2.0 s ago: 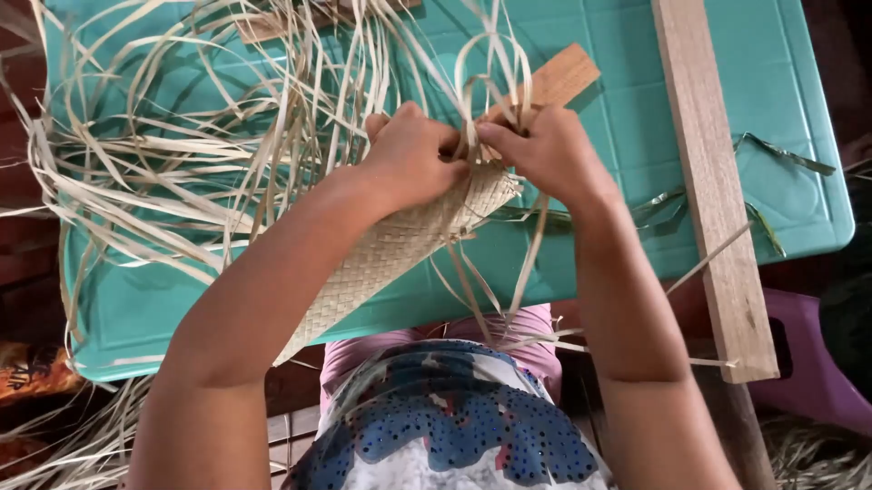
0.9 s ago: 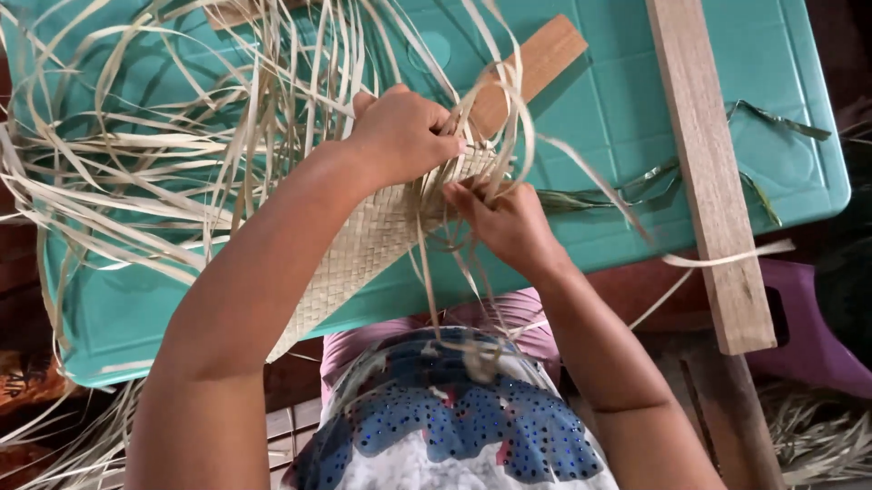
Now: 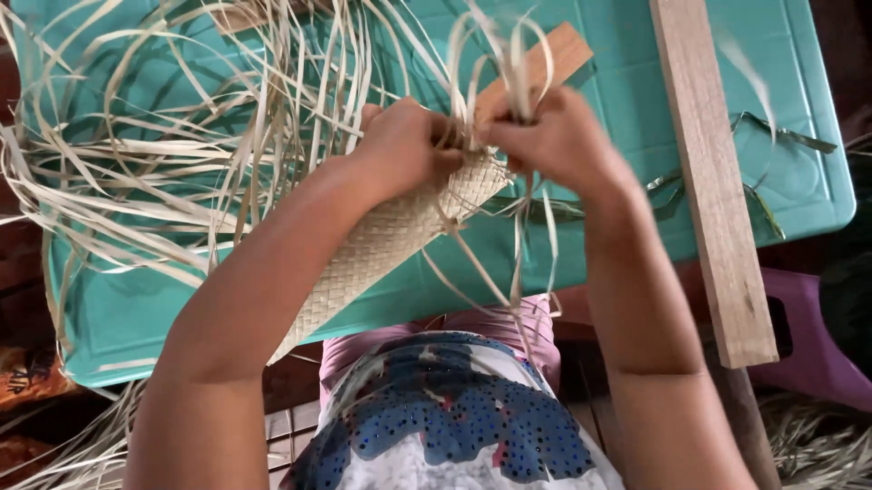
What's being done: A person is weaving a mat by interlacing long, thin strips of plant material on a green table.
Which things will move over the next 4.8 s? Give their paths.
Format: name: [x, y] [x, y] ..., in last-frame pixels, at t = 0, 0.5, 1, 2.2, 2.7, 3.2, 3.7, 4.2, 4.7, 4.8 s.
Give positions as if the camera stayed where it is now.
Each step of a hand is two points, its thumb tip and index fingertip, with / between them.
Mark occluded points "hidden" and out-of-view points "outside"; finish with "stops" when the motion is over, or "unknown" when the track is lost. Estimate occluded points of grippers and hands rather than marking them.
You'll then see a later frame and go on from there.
woven straw mat with loose strip ends: [381, 235] [377, 240] [384, 236] [388, 243] [388, 242] [390, 246] [386, 247] [379, 240] [361, 262] [334, 301]
left hand: [461, 154]/[456, 167] [469, 146]/[440, 165] [453, 140]/[430, 162] [463, 149]/[445, 157] [468, 160]/[449, 150] [450, 161]/[462, 129] [482, 165]/[451, 114] [471, 162]/[463, 161] [475, 171]/[451, 165] [469, 175]/[445, 161]
right hand: [483, 129]/[493, 141] [476, 165]/[480, 174] [646, 209]/[627, 143] [452, 13]/outside [537, 213]/[537, 193] [486, 129]/[490, 125] [484, 143]/[467, 145] [447, 130]/[439, 143] outside/[36, 319] outside/[23, 344]

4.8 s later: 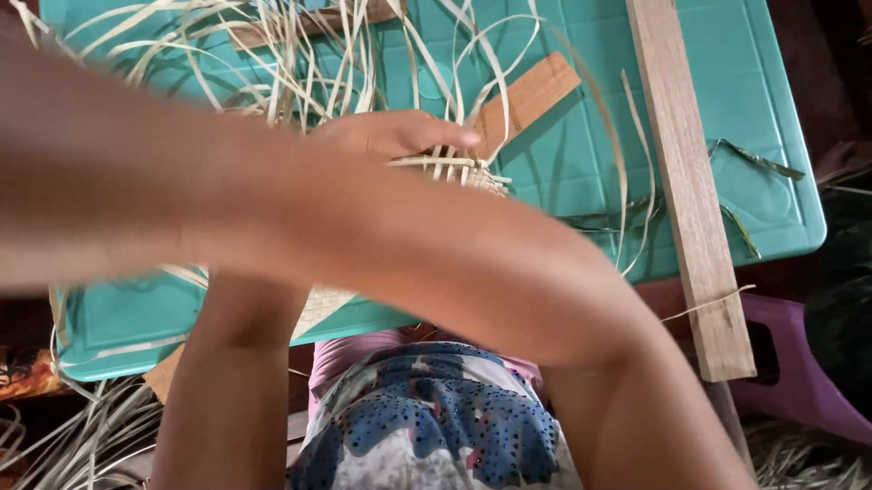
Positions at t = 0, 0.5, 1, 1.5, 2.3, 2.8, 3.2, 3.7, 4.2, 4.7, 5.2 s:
woven straw mat with loose strip ends: [334, 297] [353, 239] [373, 225] [367, 246] [373, 242] [360, 243] [356, 244] [366, 236] stops
left hand: [468, 180]/[445, 168] [399, 159]/[391, 144] [346, 277]/[415, 335] [444, 148]/[435, 155] [433, 148]/[427, 158] [429, 142]/[395, 158] [443, 145]/[398, 154] [443, 140]/[428, 157] [443, 155]/[431, 166] [435, 142]/[439, 148] [446, 148]/[444, 153]
right hand: [24, 311]/[51, 298] [465, 141]/[468, 133] [469, 160]/[478, 146] [467, 164]/[467, 168] [436, 124]/[447, 116] [421, 187]/[429, 186] [427, 190]/[412, 187] [459, 299]/[411, 324] [449, 181]/[454, 202] [466, 121]/[460, 131] [458, 132]/[473, 158]

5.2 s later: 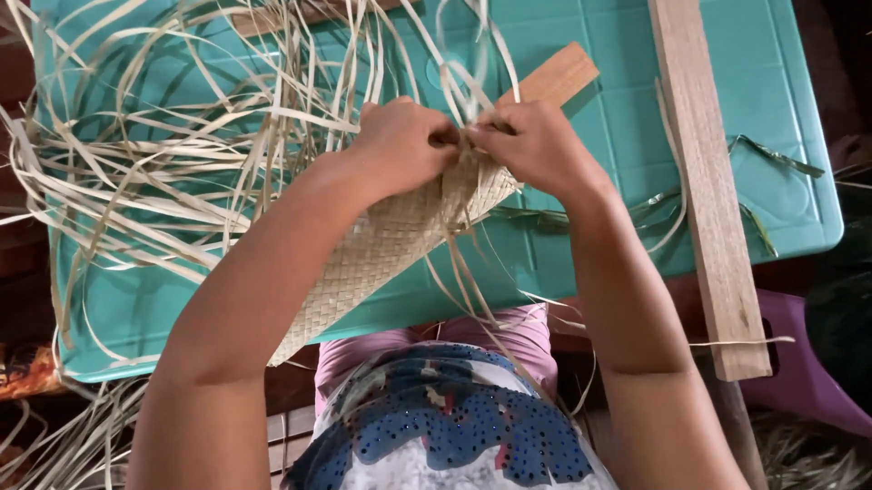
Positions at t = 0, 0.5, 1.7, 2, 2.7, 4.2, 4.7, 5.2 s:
woven straw mat with loose strip ends: [379, 245] [375, 249] [382, 247] [385, 244] [384, 244] [387, 236] [389, 238] [399, 230]
left hand: [459, 148]/[456, 152] [451, 143]/[438, 169] [454, 149]/[443, 164] [477, 147]/[465, 165] [474, 143]/[449, 162] [486, 139]/[454, 162] [484, 148]/[459, 159] [464, 139]/[448, 145]
right hand: [472, 132]/[488, 159] [456, 185]/[463, 172] [550, 55]/[543, 64] [487, 121]/[497, 132] [524, 185]/[536, 173] [498, 68]/outside [574, 51]/[587, 34] unknown

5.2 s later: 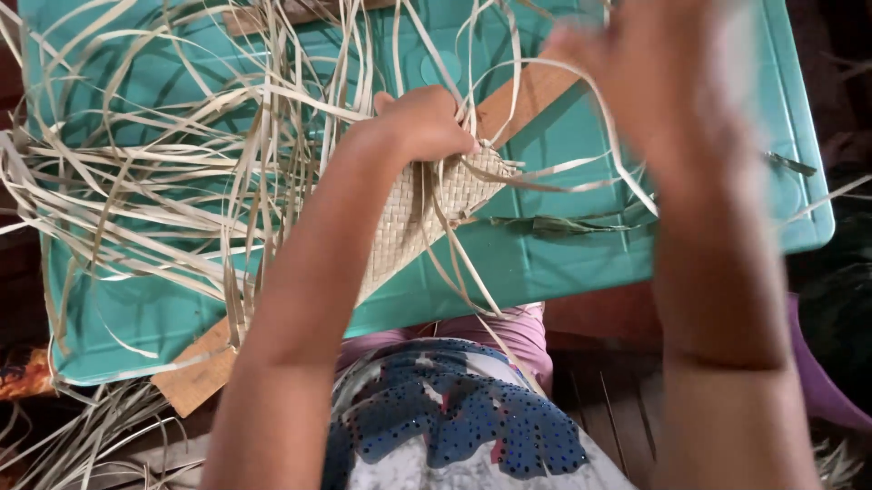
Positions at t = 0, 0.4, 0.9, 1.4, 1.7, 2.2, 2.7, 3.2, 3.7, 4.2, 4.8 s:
left hand: [458, 139]/[442, 145] [470, 150]/[449, 163] [478, 151]/[451, 163] [478, 153]/[450, 163] [478, 158]/[450, 167] [478, 157]/[446, 164] [480, 157]/[454, 168] [477, 156]/[470, 171] [479, 150]/[456, 167] stops

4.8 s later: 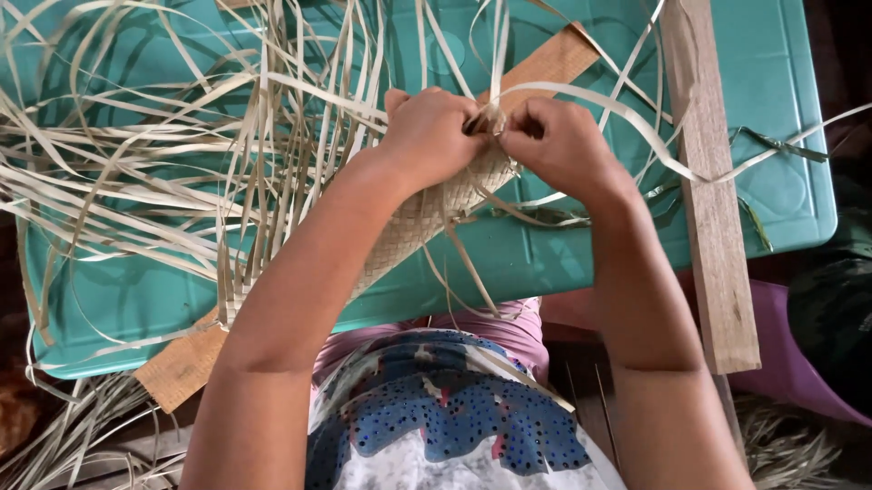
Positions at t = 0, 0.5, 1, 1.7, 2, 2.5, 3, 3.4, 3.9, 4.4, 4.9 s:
right hand: [515, 138]/[519, 146] [516, 136]/[527, 145] [522, 144]/[525, 148] [546, 132]/[543, 131] [510, 143]/[518, 142] [538, 135]/[534, 156] [555, 152]/[543, 151] [555, 157]/[543, 148] [513, 169]/[522, 179] [506, 165]/[526, 150] [520, 159]/[532, 153]

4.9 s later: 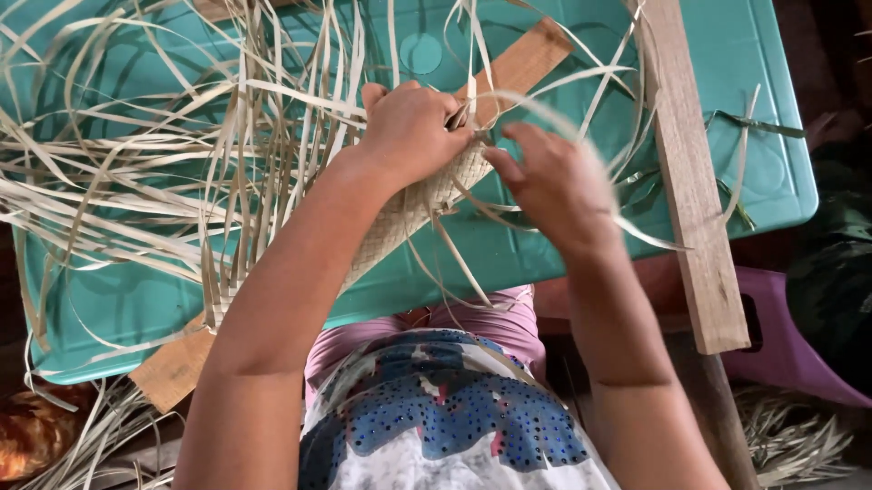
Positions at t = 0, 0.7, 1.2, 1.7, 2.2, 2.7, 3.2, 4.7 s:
left hand: [467, 126]/[438, 147] [467, 126]/[435, 148] [458, 140]/[445, 151] [453, 137]/[440, 146] [468, 132]/[438, 145] [468, 125]/[434, 145] [457, 131]/[418, 133] [459, 123]/[430, 142]
right hand: [494, 151]/[507, 145] [579, 122]/[567, 101] [521, 118]/[534, 123] [501, 54]/[496, 70] [503, 108]/[498, 100] [512, 158]/[486, 166] [692, 191]/[643, 218] [481, 128]/[483, 122]

